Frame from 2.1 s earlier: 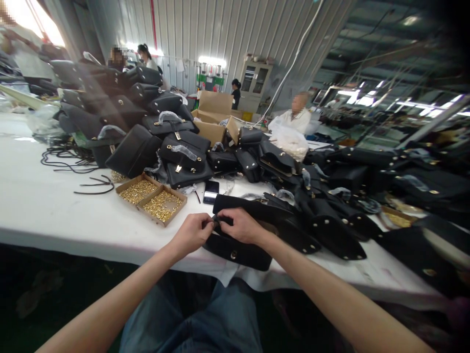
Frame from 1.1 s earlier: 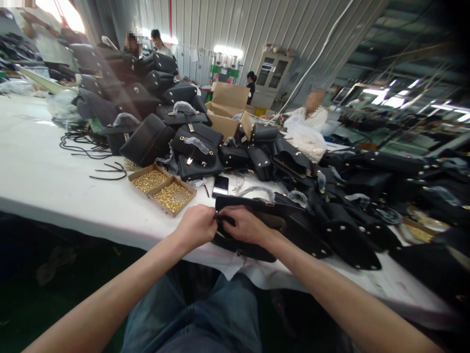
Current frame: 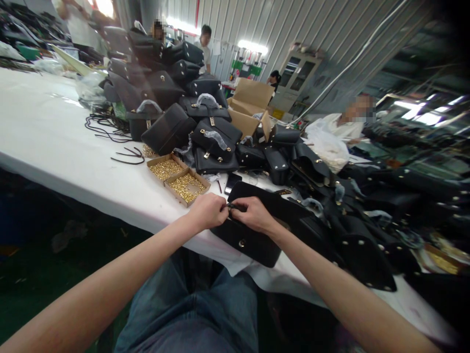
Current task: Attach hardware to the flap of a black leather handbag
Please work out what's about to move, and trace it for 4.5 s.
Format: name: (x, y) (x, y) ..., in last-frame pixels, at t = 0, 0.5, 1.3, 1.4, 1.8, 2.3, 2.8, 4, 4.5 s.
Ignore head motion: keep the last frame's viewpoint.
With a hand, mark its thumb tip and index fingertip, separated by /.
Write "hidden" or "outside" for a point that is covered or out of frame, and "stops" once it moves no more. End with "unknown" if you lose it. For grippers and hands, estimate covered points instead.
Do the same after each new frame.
black leather handbag with open flap: (253, 227) (252, 224) (252, 226) (251, 226) (248, 223) (242, 222) stops
left hand: (226, 208)/(222, 212) (223, 210)/(224, 213) (220, 211)/(221, 213) (220, 212)/(221, 213) (220, 213)/(221, 213) (216, 214)/(216, 214) (217, 208)/(215, 209) (220, 215)/(219, 218) (220, 220)/(218, 220)
right hand: (233, 211)/(231, 215) (232, 210)/(229, 212) (229, 212)/(226, 214) (229, 212)/(226, 214) (228, 212)/(232, 216) (222, 211)/(221, 213) (223, 211)/(227, 215) (228, 213)/(235, 217) (225, 214)/(233, 218)

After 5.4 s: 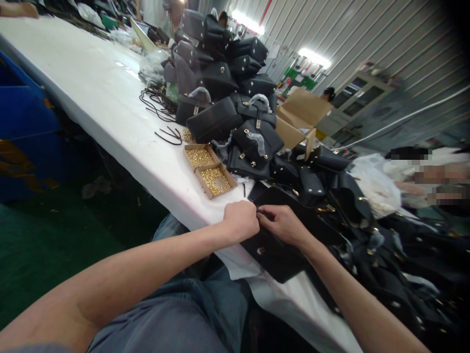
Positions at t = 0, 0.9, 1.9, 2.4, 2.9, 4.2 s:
black leather handbag with open flap: (278, 237) (277, 243) (274, 244) stops
right hand: (259, 215)/(260, 222) (259, 216)/(258, 222) (259, 215)/(256, 215) (257, 216)/(254, 215) (257, 216)/(254, 218) (253, 214)/(255, 221)

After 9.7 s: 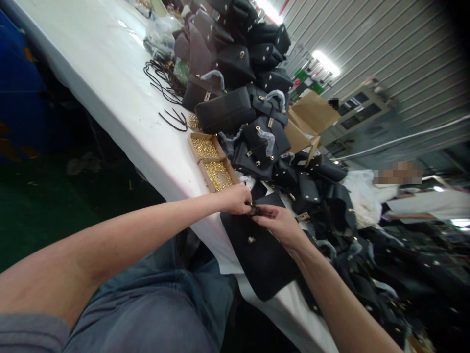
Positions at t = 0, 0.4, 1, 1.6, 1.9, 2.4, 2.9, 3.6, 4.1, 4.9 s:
left hand: (250, 210)/(246, 211) (250, 211)/(248, 213) (252, 215)/(248, 214) stops
right hand: (252, 218)/(248, 209) (252, 217)/(251, 213) (258, 217)/(253, 216) (256, 220)/(263, 227) stops

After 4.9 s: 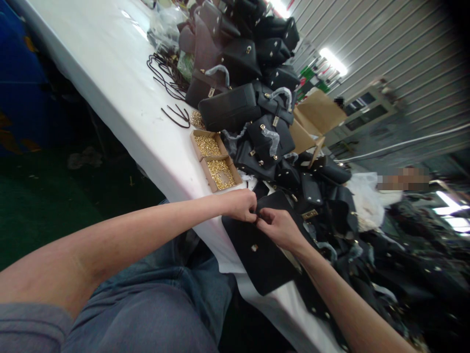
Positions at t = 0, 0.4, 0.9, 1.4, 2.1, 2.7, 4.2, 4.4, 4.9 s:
black leather handbag with open flap: (272, 244) (271, 244) (271, 245) (273, 246) (274, 246) (284, 246) (294, 240) stops
left hand: (254, 218)/(246, 218) (254, 218)/(245, 216) (255, 218)/(249, 216) (258, 217)/(250, 215) (256, 216)/(252, 215) (263, 220)/(259, 221) (269, 219)/(265, 222) stops
right hand: (257, 220)/(266, 228) (257, 221)/(265, 228) (256, 222)/(264, 228) (258, 217)/(267, 226) (260, 219)/(268, 228) (267, 225)/(262, 223) (276, 229)/(267, 221) (285, 228)/(271, 224) (276, 223)/(268, 226)

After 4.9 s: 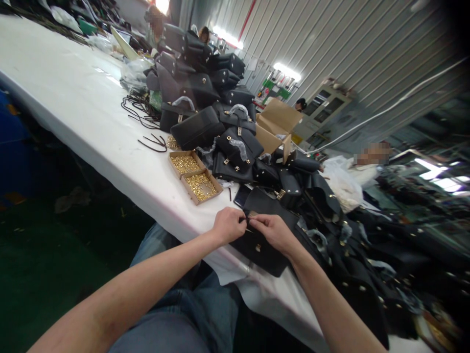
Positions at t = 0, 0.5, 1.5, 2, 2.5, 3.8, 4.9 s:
left hand: (244, 220)/(244, 224) (244, 221)/(244, 225) (241, 225)/(242, 226) (244, 223)/(242, 228) (246, 224)/(244, 225) (244, 224)/(244, 225) (244, 230)/(243, 233)

